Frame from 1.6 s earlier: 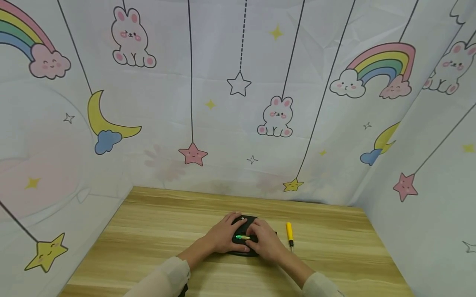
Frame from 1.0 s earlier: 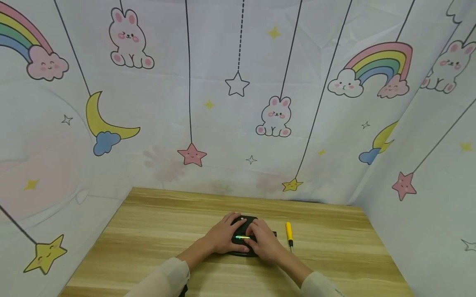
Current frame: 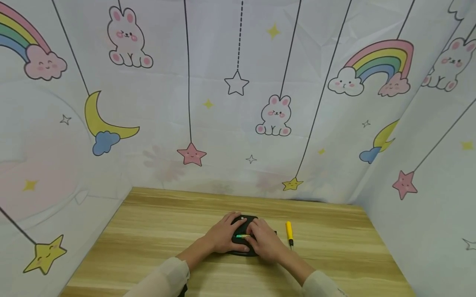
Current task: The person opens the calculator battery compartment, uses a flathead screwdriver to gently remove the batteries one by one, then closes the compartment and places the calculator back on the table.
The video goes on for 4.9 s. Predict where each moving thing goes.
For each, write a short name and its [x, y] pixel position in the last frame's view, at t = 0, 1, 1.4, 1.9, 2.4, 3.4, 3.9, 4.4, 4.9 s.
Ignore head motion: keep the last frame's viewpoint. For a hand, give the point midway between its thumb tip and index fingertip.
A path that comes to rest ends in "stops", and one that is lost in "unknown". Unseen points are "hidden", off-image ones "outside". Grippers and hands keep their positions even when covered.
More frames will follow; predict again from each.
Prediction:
green battery: [243, 236] [250, 235] [252, 236] [257, 234] [263, 233] [267, 233] [268, 236] [269, 240] [269, 242]
right hand: [242, 234] [249, 236] [250, 237] [255, 235] [260, 233] [265, 233] [267, 235] [266, 238] [267, 239]

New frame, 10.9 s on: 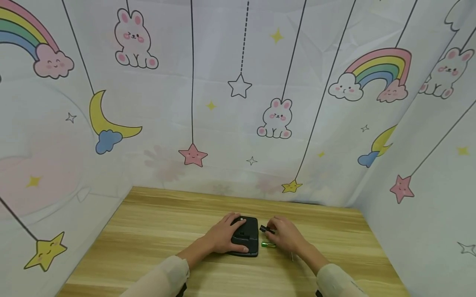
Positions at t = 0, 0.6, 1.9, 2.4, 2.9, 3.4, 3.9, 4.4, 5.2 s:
black battery cover: [267, 230] [264, 228] [253, 231] [249, 234] [245, 235] [244, 235] stops
right hand: [262, 230] [258, 228] [247, 232] [242, 234] [239, 235] stops

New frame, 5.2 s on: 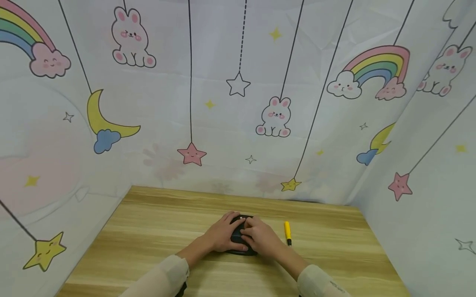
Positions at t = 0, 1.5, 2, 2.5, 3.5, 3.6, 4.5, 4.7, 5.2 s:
black calculator: [240, 234] [240, 234] [240, 234] [240, 234] [240, 234] [240, 234] [241, 233] [241, 232] [242, 225]
left hand: [242, 230] [243, 230] [240, 231] [234, 233] [223, 234] [223, 234] [223, 231] [223, 228] [223, 219]
right hand: [237, 233] [238, 233] [242, 235] [247, 237] [253, 240] [253, 239] [251, 237] [253, 234] [255, 225]

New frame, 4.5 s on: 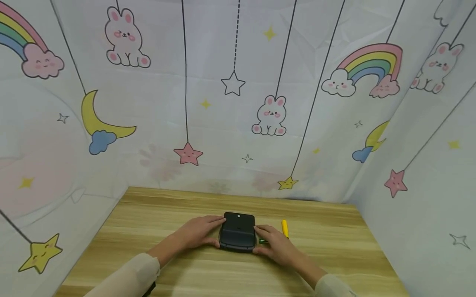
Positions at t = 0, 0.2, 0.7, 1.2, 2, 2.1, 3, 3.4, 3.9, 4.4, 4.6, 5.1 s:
black calculator: [238, 232] [238, 231] [239, 224] [240, 214] [243, 211] [243, 211] [237, 212] [239, 209] [241, 209] [239, 213] [238, 214] [236, 220]
left hand: [220, 230] [220, 227] [220, 219] [220, 211] [222, 206] [223, 205] [217, 200] [218, 197] [223, 200] [221, 201] [221, 205] [219, 207]
right hand: [249, 235] [250, 233] [252, 224] [253, 215] [255, 210] [255, 209] [251, 206] [254, 203] [256, 202] [253, 206] [253, 206] [253, 211]

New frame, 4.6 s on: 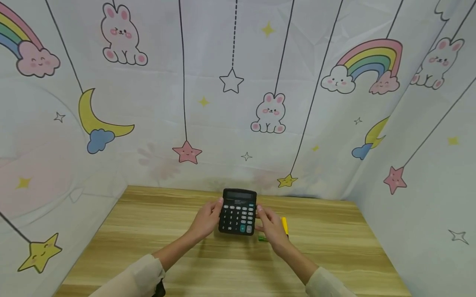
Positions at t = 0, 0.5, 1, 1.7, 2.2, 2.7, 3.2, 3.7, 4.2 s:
black calculator: [238, 212] [236, 219] [235, 222] [233, 225] stops
left hand: [221, 203] [219, 205] [217, 208] [214, 211] stops
right hand: [252, 204] [252, 209] [250, 213] [248, 216] stops

